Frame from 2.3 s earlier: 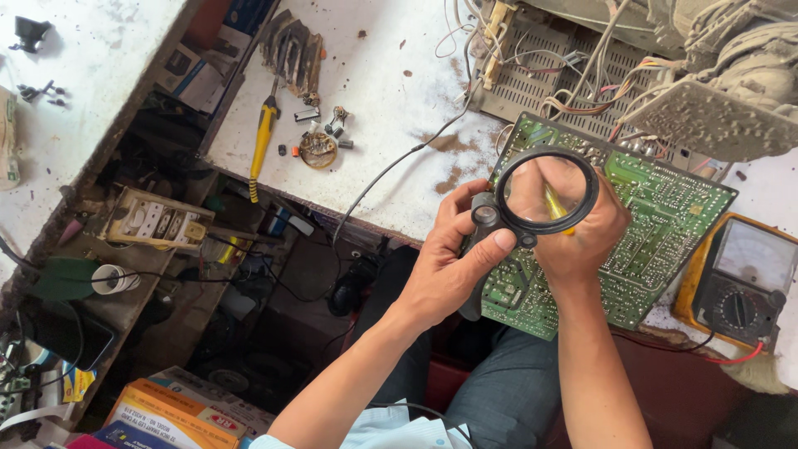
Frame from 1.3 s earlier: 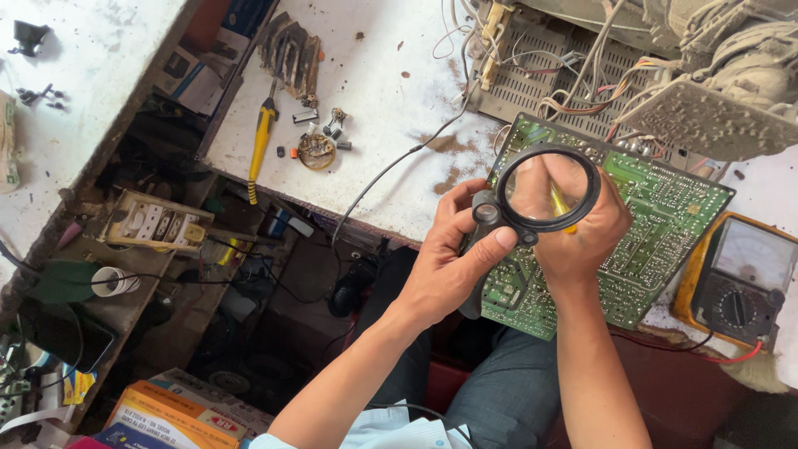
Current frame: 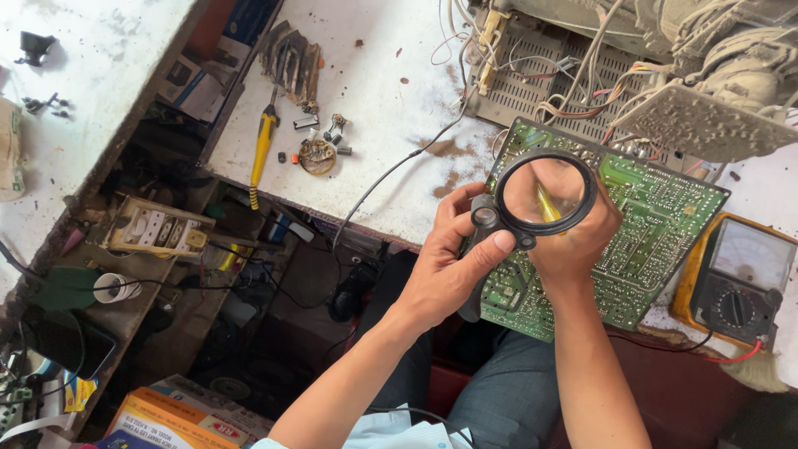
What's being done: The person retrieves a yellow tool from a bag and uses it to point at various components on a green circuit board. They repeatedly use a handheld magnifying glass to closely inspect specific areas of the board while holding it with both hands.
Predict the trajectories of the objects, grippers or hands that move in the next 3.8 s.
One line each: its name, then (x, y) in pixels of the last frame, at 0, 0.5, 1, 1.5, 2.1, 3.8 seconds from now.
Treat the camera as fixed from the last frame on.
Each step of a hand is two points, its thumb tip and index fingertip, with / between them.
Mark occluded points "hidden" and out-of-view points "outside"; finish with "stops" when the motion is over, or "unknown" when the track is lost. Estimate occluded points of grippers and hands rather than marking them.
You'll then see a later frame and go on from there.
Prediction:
black handheld magnifying glass: (517, 220) (522, 212) (535, 202) (532, 199) (415, 193) (468, 177)
small yellow screwdriver: (549, 207) (569, 203) (578, 186) (583, 172) (599, 209) hidden
left hand: (506, 245)/(515, 226) (514, 239)/(520, 214) (522, 230)/(527, 208) (520, 227)/(525, 203) (421, 208)/(415, 214) (477, 185)/(475, 175)
right hand: (522, 171)/(539, 166) (545, 158)/(555, 159) (553, 149)/(560, 143) (554, 140)/(569, 136) (578, 177)/(586, 169) unknown

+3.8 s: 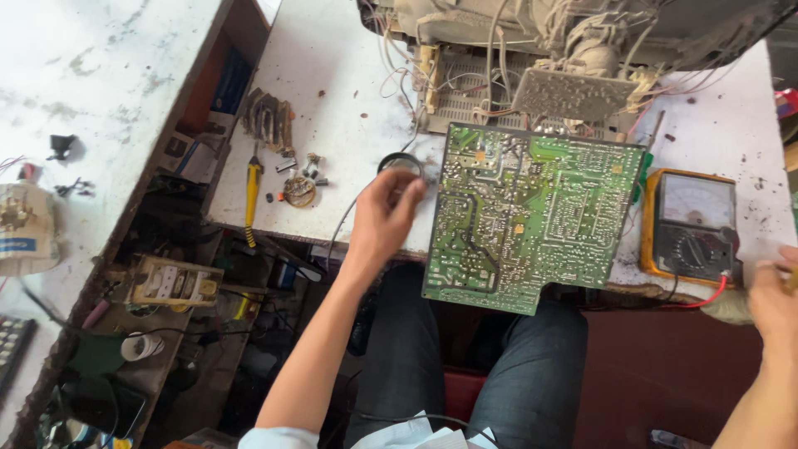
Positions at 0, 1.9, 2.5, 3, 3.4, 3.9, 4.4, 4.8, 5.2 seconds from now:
black handheld magnifying glass: (397, 172) (379, 169) stops
left hand: (417, 182)/(416, 174) (452, 133)/(458, 134) (446, 130)/(457, 141) (445, 131)/(455, 146) (447, 132)/(455, 147) (451, 124)/(457, 131) (451, 125)/(459, 131) (451, 125)/(458, 130) (443, 150)/(450, 157)

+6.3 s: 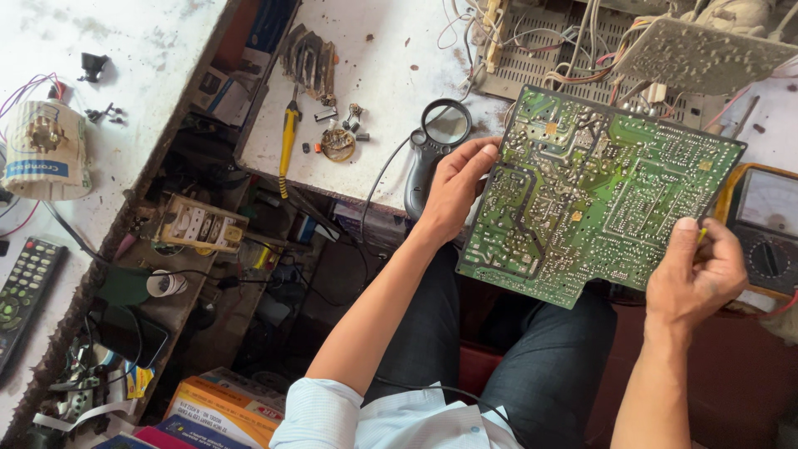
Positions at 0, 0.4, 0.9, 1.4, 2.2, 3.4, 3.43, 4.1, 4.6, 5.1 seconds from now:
small yellow screwdriver: (702, 233) (750, 237) (707, 235) (717, 236) (610, 235) (573, 220) (572, 216) (541, 187) (542, 187) (537, 180)
left hand: (490, 151)/(506, 146) (491, 159)/(502, 150) (501, 154)/(506, 151) (494, 158)/(503, 146) (490, 152)/(492, 163) (487, 150)/(486, 167) stops
right hand: (687, 224)/(689, 224) (737, 249)/(727, 219) (697, 250)/(681, 230) (702, 254)/(722, 229) (611, 218)/(584, 222) (557, 208)/(568, 209) (555, 205)/(567, 205) (524, 171)/(535, 168) (524, 169)/(541, 169) (518, 162)/(534, 163)

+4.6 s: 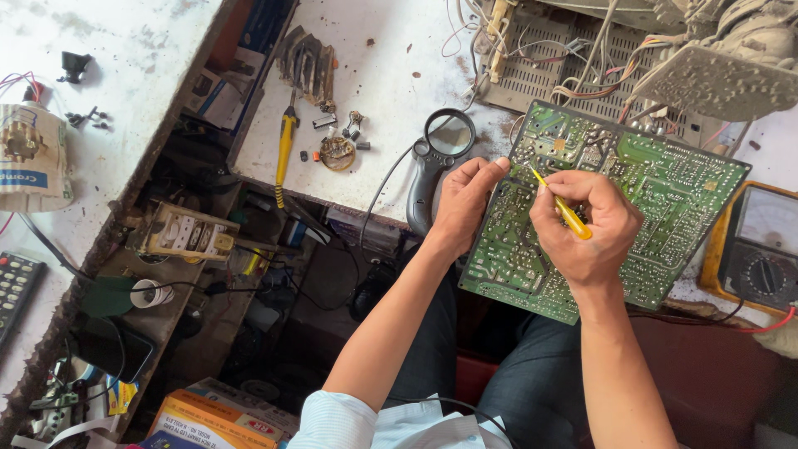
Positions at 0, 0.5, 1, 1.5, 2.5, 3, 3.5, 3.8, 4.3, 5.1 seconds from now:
black handheld magnifying glass: (438, 156) (438, 156) (438, 156) (438, 156) (438, 156) (455, 165) (528, 229) (521, 227) stops
small yellow screwdriver: (561, 206) (556, 198) (559, 196) (624, 230) (778, 322) hidden hidden hidden hidden hidden
green circuit board: (600, 212) (600, 212) (602, 210) (604, 208) (641, 240) (635, 241) (640, 241) (636, 238) stops
left hand: (500, 162)/(494, 183) (500, 162)/(494, 182) (500, 162)/(494, 184) (506, 160)/(507, 179) (480, 203)/(470, 185) (448, 208)/(445, 197) (509, 260)/(508, 256) (507, 256)/(511, 252) stops
right hand: (542, 186)/(561, 187) (537, 179)/(554, 181) (540, 174)/(559, 179) (610, 208)/(627, 207) (753, 266)/(740, 273) (745, 276)/(731, 273) (739, 285)/(735, 276) (736, 284)/(724, 282) (734, 282)/(727, 278) (741, 277)/(731, 268)

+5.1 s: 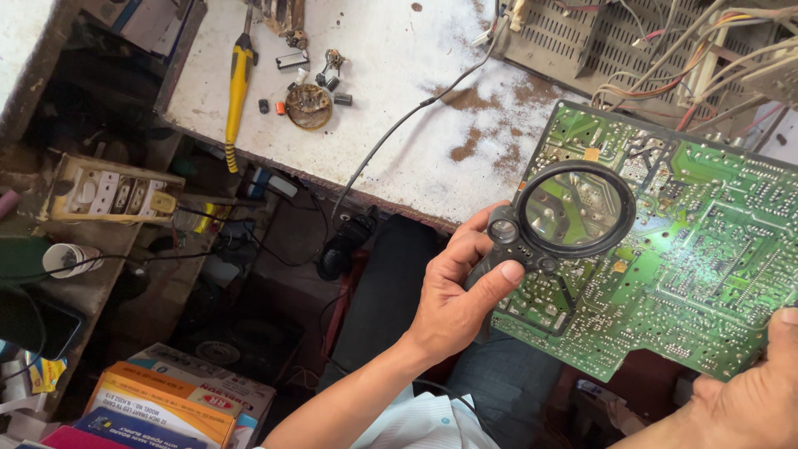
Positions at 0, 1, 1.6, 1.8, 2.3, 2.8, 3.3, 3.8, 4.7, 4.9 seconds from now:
right hand: (787, 312)/(772, 296) (775, 323)/(772, 318) (768, 328)/(756, 330) (770, 327)/(755, 332) (777, 332)/(760, 322) (785, 332)/(765, 318) (785, 328)/(766, 316) (782, 328)/(762, 327) (786, 332)/(775, 330) (786, 330)/(773, 328)

